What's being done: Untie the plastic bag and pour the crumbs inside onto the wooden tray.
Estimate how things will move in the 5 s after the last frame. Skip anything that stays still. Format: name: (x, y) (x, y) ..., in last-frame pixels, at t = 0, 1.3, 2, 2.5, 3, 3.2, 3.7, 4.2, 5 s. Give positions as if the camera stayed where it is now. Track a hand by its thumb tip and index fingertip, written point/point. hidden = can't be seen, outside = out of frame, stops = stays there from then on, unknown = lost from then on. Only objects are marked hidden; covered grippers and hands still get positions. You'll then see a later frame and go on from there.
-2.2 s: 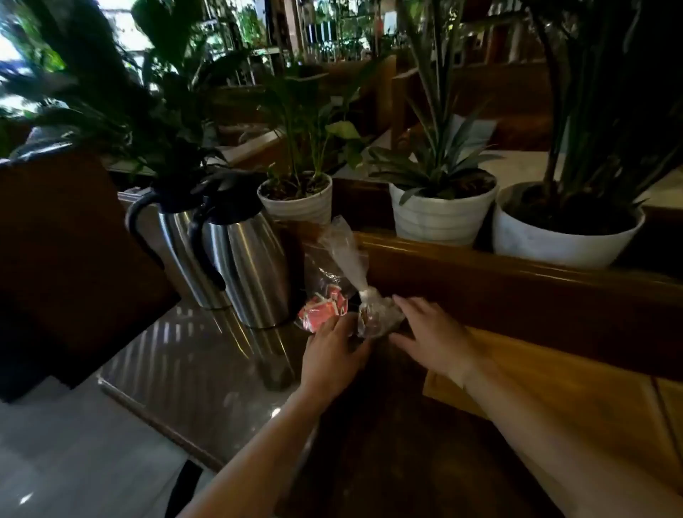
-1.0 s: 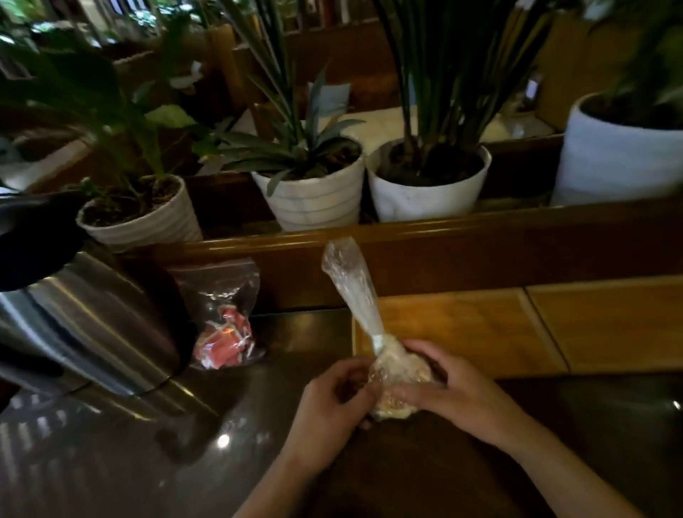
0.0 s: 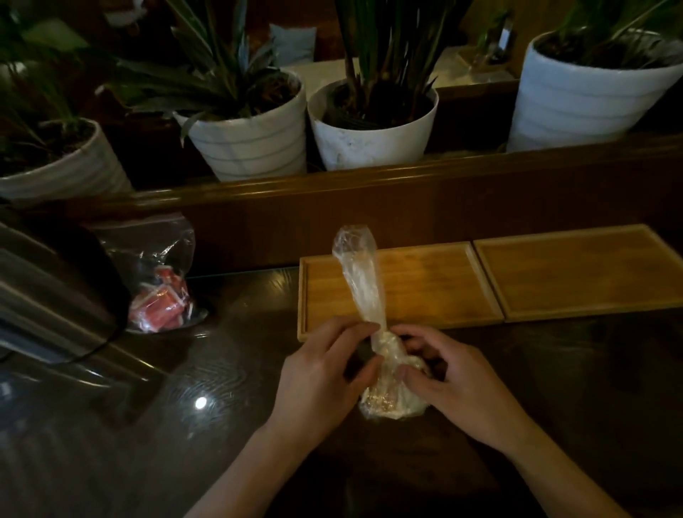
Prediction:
large clear plastic bag: (381, 342) (388, 345) (409, 351) (413, 361) (423, 379) (417, 366) (420, 354) (424, 352) (422, 291)
white and brown crumbs: (392, 393) (399, 396) (418, 409) (424, 413) (428, 429) (429, 412) (435, 390) (419, 391) (407, 385)
left hand: (381, 359)/(376, 326) (385, 338)/(390, 325) (404, 346)/(405, 331) (407, 349)/(411, 343) (389, 347)/(395, 331) (391, 345)/(394, 330) (412, 337)/(410, 333) (375, 328)/(377, 312) (405, 335)/(410, 321)
right hand: (392, 367)/(386, 325) (405, 351)/(406, 341) (411, 366)/(402, 339) (414, 382)/(425, 366) (438, 376)/(445, 370) (436, 366)/(430, 350) (419, 370)/(433, 355) (464, 337)/(455, 334) (433, 282)/(426, 241)

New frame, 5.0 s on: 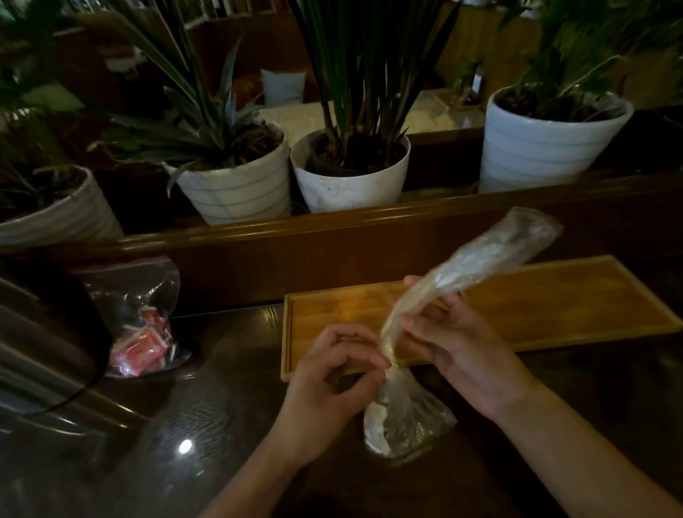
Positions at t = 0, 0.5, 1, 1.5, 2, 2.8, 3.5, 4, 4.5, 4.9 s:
large clear plastic bag: (397, 331) (382, 301) (376, 296) (381, 305) (388, 286) (388, 282) (404, 338) (381, 382) (395, 295) (408, 308)
white and brown crumbs: (386, 427) (379, 423) (376, 427) (377, 417) (362, 395) (344, 395) (338, 434) (325, 468) (338, 416) (357, 423)
left hand: (383, 375)/(387, 360) (377, 353)/(382, 341) (359, 351)/(368, 343) (337, 346)/(347, 327) (323, 349)/(306, 348) (289, 309)/(299, 313) (300, 290)/(290, 277) (375, 467)/(345, 423) (297, 391)/(311, 394) (307, 396)/(319, 384)
right hand: (408, 322)/(402, 281) (385, 342)/(368, 295) (402, 358)/(387, 353) (443, 329)/(429, 331) (479, 326)/(466, 313) (485, 328)/(471, 331) (473, 415)/(460, 381) (408, 367)/(409, 392) (520, 302)/(561, 254) (521, 295)/(528, 295)

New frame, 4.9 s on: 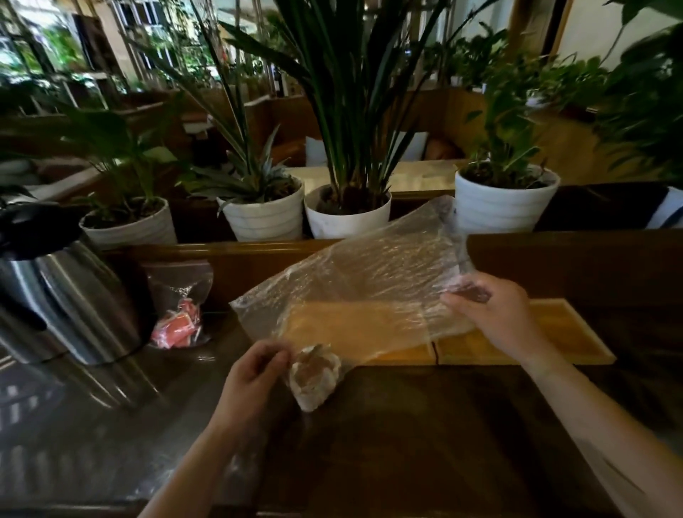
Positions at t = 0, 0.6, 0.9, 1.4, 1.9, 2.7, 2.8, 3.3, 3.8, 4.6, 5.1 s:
large clear plastic bag: (361, 300) (389, 324) (391, 324) (359, 320) (337, 327) (317, 319) (320, 311) (303, 272) (311, 264) (311, 249) (318, 244)
white and brown crumbs: (315, 376) (333, 397) (335, 392) (301, 379) (274, 374) (250, 364) (250, 355) (228, 299) (240, 288) (242, 254) (283, 262)
left hand: (285, 359)/(295, 351) (297, 374)/(299, 365) (301, 366)/(303, 358) (273, 356)/(278, 348) (250, 350)/(257, 343) (233, 347)/(235, 335) (228, 337)/(233, 324) (210, 280)/(213, 265) (223, 265)/(224, 252) (240, 220)/(240, 206) (253, 201)/(254, 190)
right hand: (439, 298)/(442, 297) (483, 312)/(479, 304) (486, 314)/(492, 298) (452, 314)/(457, 303) (410, 338)/(416, 335) (397, 307)/(405, 300) (401, 300)/(407, 285) (383, 274)/(392, 245) (387, 281)/(400, 255) (380, 301)/(398, 279) (378, 306)/(397, 286)

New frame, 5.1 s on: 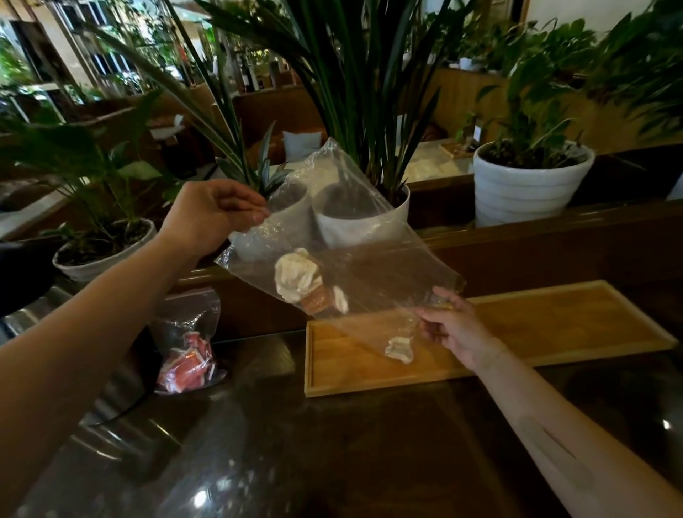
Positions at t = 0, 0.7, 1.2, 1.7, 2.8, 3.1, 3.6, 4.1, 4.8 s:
large clear plastic bag: (341, 256) (323, 241) (311, 221) (302, 206) (270, 173) (276, 182) (397, 285) (592, 347) outside
white and brown crumbs: (306, 283) (364, 320) (355, 317) (352, 327) (352, 334) stops
left hand: (263, 216)/(263, 203) (239, 206)/(239, 190) (231, 171)/(228, 154) (217, 146)/(215, 128) (146, 100)/(139, 76) (121, 144)/(108, 130) (270, 301)/(266, 287) (501, 353)/(497, 352) outside
right hand: (415, 316)/(429, 290) (400, 306)/(414, 280) (392, 294)/(408, 267) (386, 285)/(402, 257) (372, 259)/(391, 226) (387, 250)/(392, 232) (524, 313)/(524, 302) outside outside

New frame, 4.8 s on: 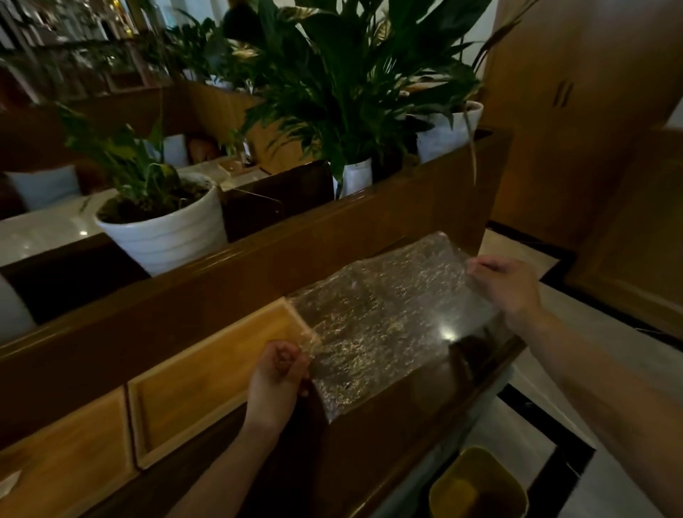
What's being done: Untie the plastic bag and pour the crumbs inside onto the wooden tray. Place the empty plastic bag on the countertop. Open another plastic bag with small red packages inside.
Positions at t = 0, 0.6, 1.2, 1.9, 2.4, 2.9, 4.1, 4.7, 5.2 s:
large clear plastic bag: (388, 318) (378, 307) (387, 298) stops
left hand: (304, 357)/(300, 354) (314, 335)/(307, 330) (296, 407)/(295, 388) outside outside outside outside outside outside
right hand: (466, 266)/(464, 263) (441, 258)/(446, 244) (374, 372)/(368, 359) outside outside outside outside outside outside

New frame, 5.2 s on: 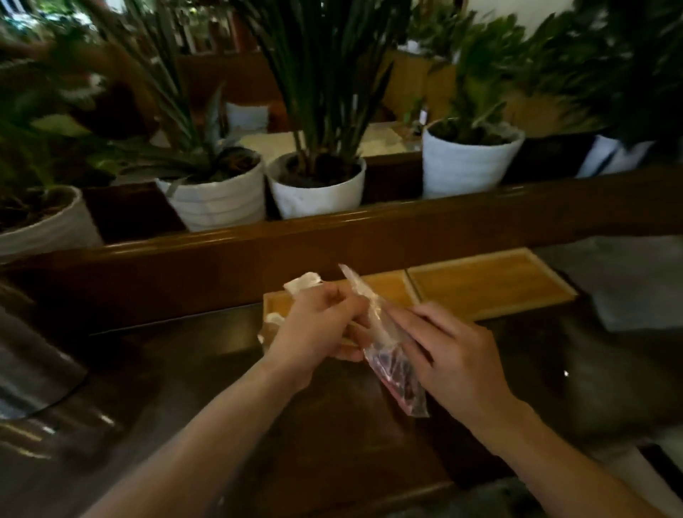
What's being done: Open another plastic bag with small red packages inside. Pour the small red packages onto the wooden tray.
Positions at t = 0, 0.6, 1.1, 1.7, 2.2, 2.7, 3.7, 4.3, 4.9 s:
zip bag of small red packages: (388, 347) (584, 351) (616, 359) (592, 352) (590, 340) (582, 328) (572, 294) (511, 281) (468, 264)
left hand: (365, 296)/(371, 303) (597, 297)/(597, 307) (653, 315)/(644, 325) (624, 311)/(619, 321) (577, 301)/(580, 313) (565, 274)/(569, 291) (510, 362)/(494, 318) (450, 314)/(456, 311) (416, 256)/(423, 250)
right hand: (392, 331)/(384, 303) (622, 355)/(605, 318) (644, 338)/(638, 317) (631, 321)/(632, 328) (652, 313)/(656, 309) (617, 329)/(603, 320) (571, 236)/(558, 236) (567, 220)/(560, 218) (525, 238)/(517, 237)

